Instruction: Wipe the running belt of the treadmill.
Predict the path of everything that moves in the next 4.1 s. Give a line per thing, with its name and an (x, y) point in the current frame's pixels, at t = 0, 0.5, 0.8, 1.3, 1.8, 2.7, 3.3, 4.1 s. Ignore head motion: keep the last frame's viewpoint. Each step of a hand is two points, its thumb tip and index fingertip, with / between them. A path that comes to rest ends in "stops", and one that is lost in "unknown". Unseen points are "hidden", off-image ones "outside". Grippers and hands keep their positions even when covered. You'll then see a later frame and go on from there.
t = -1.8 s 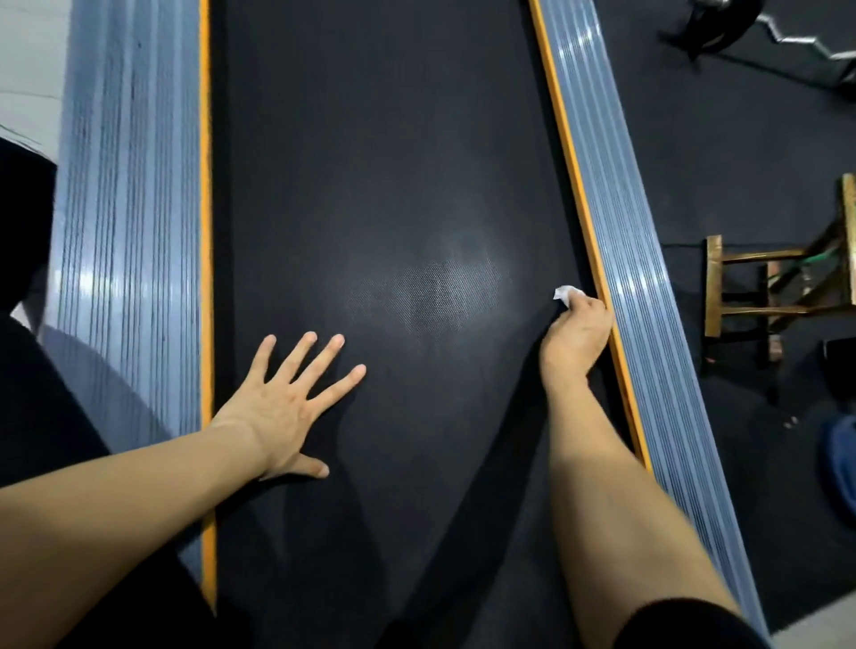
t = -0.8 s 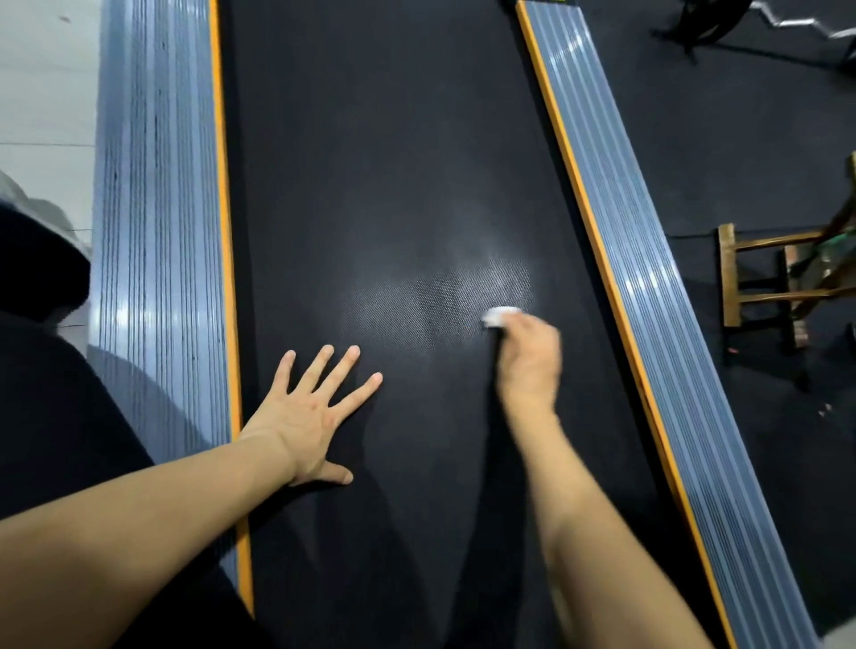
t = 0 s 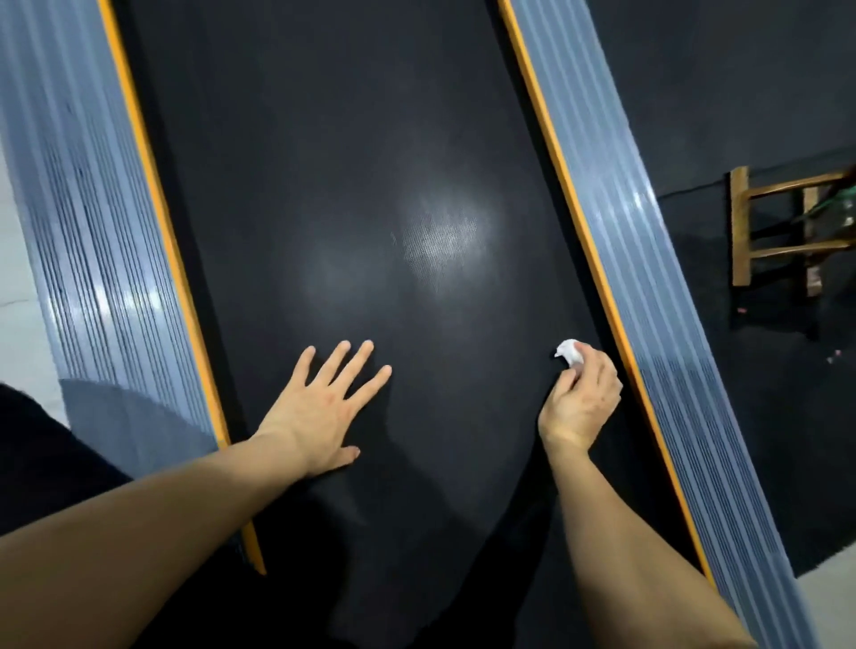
small crumpled white wipe: (570, 353) (558, 293) (393, 312) (466, 291) (483, 308) (262, 391) (229, 351) (450, 269)
left hand: (366, 443)/(386, 360) (340, 466)/(362, 413) (320, 475)/(352, 422) (318, 468)/(345, 412) (306, 490)/(339, 423) (308, 490)/(336, 425) (305, 464)/(301, 394) (319, 444)/(319, 385)
right hand: (576, 375)/(578, 351) (573, 306)/(567, 296) (403, 334)/(382, 327) (476, 311)/(454, 303) (503, 329)/(487, 321) (296, 391)/(276, 394) (259, 343)/(245, 350) (470, 284)/(460, 276)

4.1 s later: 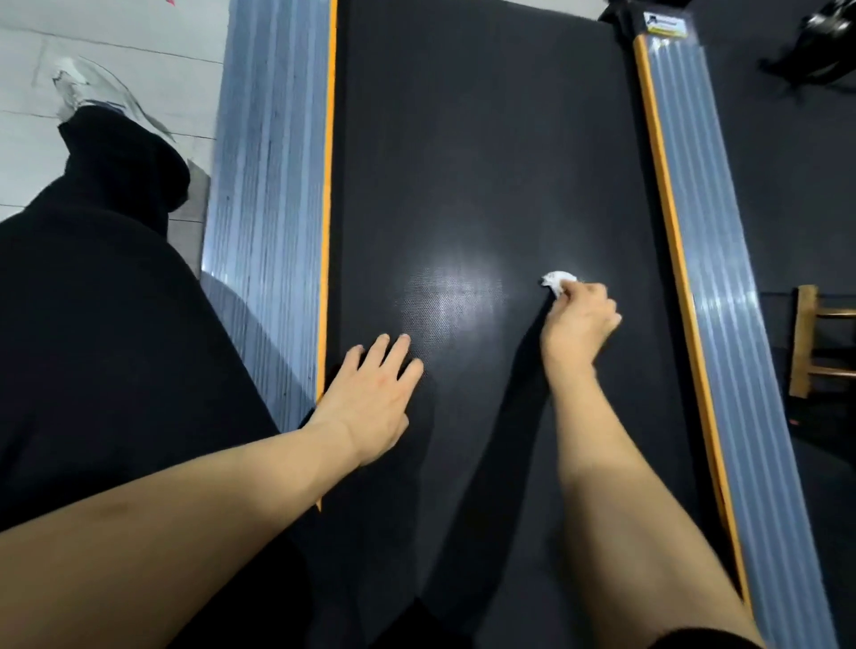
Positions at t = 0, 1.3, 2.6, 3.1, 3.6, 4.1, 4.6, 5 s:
small crumpled white wipe: (558, 282) (540, 261) (397, 254) (362, 216) (498, 221) (601, 240) (651, 258) (477, 277)
left hand: (404, 405)/(418, 349) (414, 402)/(449, 314) (375, 362)/(406, 304) (376, 342)/(366, 272) (388, 326)/(396, 267) (438, 337)/(451, 277) (446, 343)/(454, 273) (448, 346)/(457, 275)
right hand: (575, 300)/(564, 292) (550, 285)/(530, 267) (419, 270)/(398, 256) (386, 233)/(369, 225) (506, 247)/(499, 234) (609, 258)/(598, 246) (653, 271)/(643, 265) (500, 297)/(488, 282)

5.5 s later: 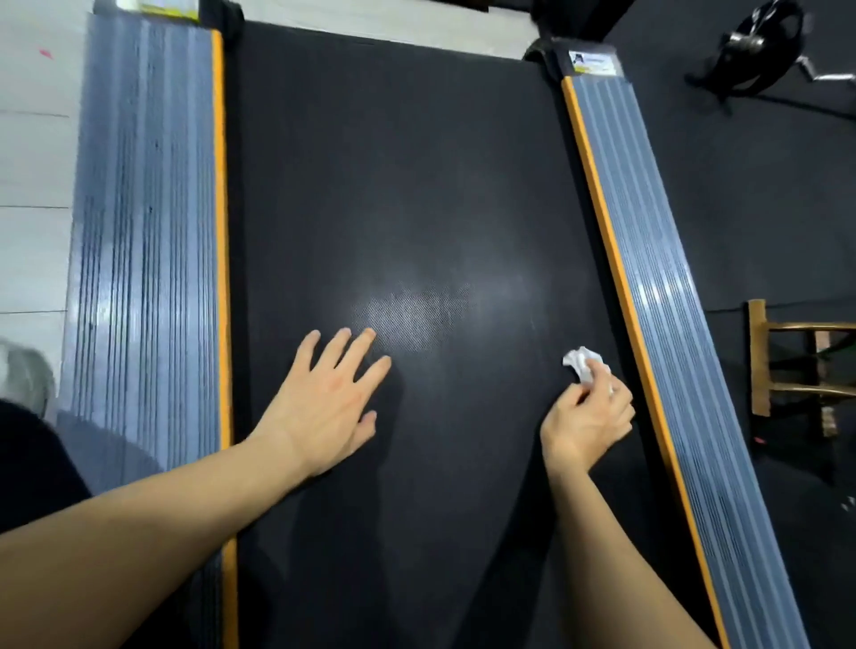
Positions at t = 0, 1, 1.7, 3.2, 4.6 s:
small crumpled white wipe: (583, 364) (609, 288) (578, 288) (293, 300) (267, 229)
left hand: (370, 418)/(375, 362) (347, 406)/(382, 328) (335, 412)/(370, 334) (280, 423)/(323, 360) (285, 388)/(317, 324)
right hand: (578, 393)/(587, 365) (625, 308)/(624, 296) (594, 305)/(583, 299) (327, 306)/(316, 304) (289, 248)/(282, 248)

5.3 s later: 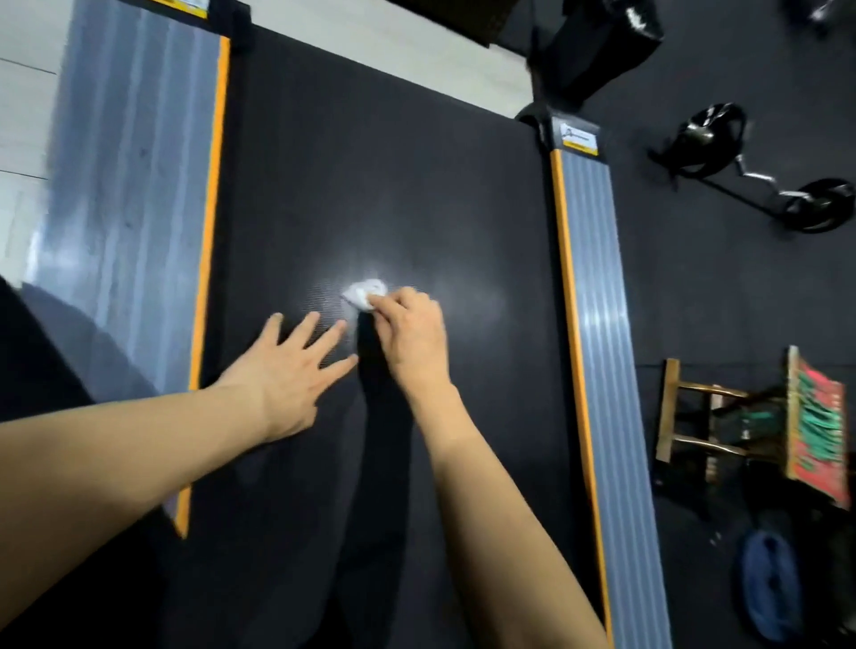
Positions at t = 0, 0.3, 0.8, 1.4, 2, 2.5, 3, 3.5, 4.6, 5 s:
small crumpled white wipe: (364, 294) (523, 303) (544, 296) (504, 277) (516, 293) (259, 214) (273, 221) (320, 227) (488, 242) (363, 200)
left hand: (323, 401)/(359, 346) (323, 422)/(363, 346) (321, 423)/(363, 349) (321, 422)/(363, 348) (305, 407)/(356, 344) (244, 347)/(278, 282) (242, 346)/(276, 282) (237, 347)/(277, 281) (240, 348)/(280, 283) (256, 333)/(287, 279)
right hand: (390, 317)/(382, 304) (530, 322)/(522, 317) (555, 313)/(547, 306) (509, 301)/(503, 296) (527, 308)/(523, 294) (287, 242)/(267, 224) (304, 254)/(286, 243) (343, 257)/(326, 250) (491, 268)/(485, 253) (371, 221)/(365, 231)

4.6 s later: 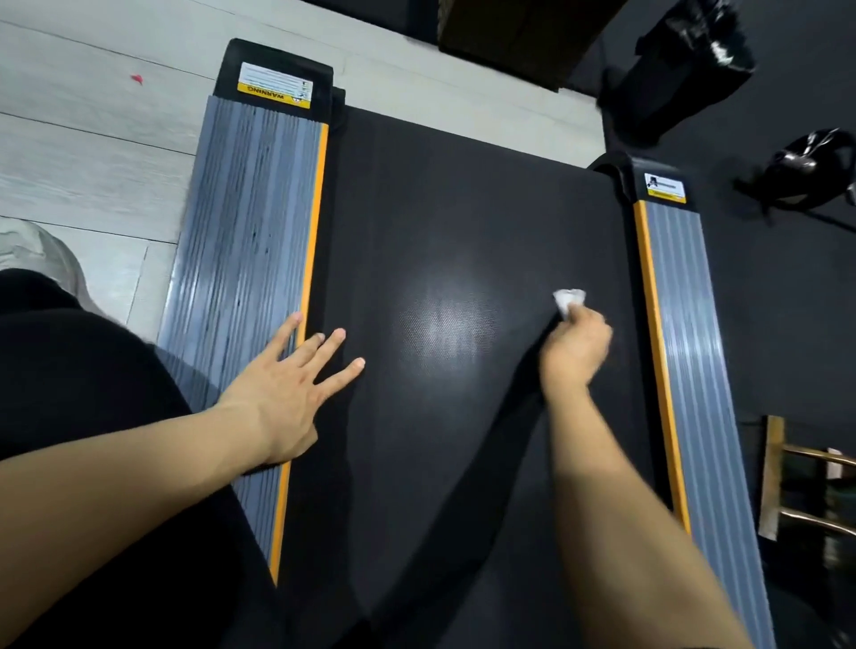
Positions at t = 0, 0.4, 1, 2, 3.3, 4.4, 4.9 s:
small crumpled white wipe: (568, 302) (445, 269) (613, 311) (570, 267) (499, 235) (432, 179) (473, 167)
left hand: (326, 415)/(365, 352) (342, 403)/(371, 348) (446, 365)/(484, 290) (395, 398)/(445, 317) (332, 366)/(391, 323) (361, 319)/(371, 251) (368, 304)/(374, 249)
right hand: (572, 331)/(564, 313) (453, 290)/(445, 298) (616, 337)/(617, 314) (574, 287)/(558, 290) (511, 270)/(497, 267) (441, 207)/(426, 207) (472, 196)/(450, 191)

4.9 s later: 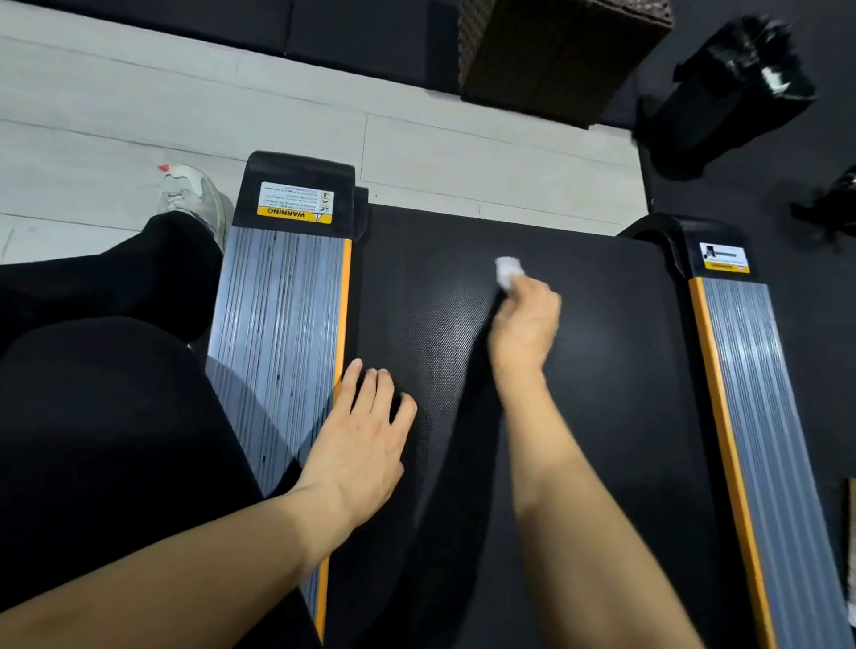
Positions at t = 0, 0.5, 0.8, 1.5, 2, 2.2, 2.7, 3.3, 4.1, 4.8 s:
small crumpled white wipe: (510, 273) (503, 243) (431, 244) (631, 288) (683, 368) (594, 341) (603, 326) (524, 284) (645, 243) (555, 222)
left hand: (401, 441)/(406, 376) (388, 368)/(395, 302) (385, 365)/(391, 301) (387, 417)/(408, 356) (469, 449)/(492, 382) (468, 448)/(488, 382) (468, 444)/(496, 379) (471, 365)/(476, 313) (488, 362)/(489, 308) (501, 356)/(508, 293)
right hand: (510, 302)/(485, 299) (515, 272)/(497, 260) (457, 264)/(436, 247) (649, 315)/(636, 308) (671, 386)/(654, 385) (597, 367)/(580, 361) (606, 355)/(595, 341) (543, 301)/(530, 285) (666, 265)/(653, 255) (569, 230)/(550, 228)

